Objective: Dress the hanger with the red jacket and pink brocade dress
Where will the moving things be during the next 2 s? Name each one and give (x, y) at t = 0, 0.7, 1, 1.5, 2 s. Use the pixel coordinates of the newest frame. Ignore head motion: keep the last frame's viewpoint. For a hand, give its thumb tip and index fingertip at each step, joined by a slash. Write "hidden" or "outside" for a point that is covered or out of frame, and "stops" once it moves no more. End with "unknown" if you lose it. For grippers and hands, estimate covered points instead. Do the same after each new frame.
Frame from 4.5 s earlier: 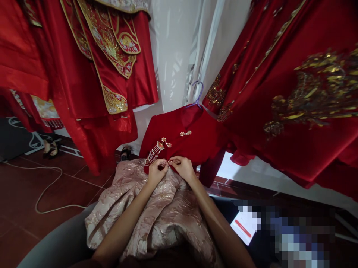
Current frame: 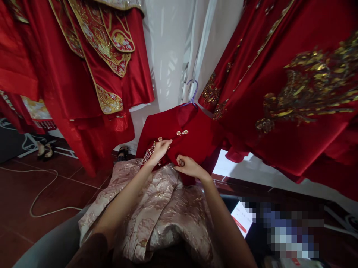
red jacket with beaded clasps: (181, 139) (182, 142) (181, 142) (180, 122) (182, 129)
pink brocade dress: (157, 208) (157, 208) (157, 208) (157, 208) (159, 197)
left hand: (171, 141)/(173, 142) (185, 136)/(184, 134) (181, 133)/(185, 132) (157, 124)/(156, 107) (147, 119)/(146, 120)
right hand: (177, 169)/(179, 166) (180, 173)/(183, 168) (184, 132)/(187, 128) (188, 121)/(203, 123) (209, 122)/(212, 132)

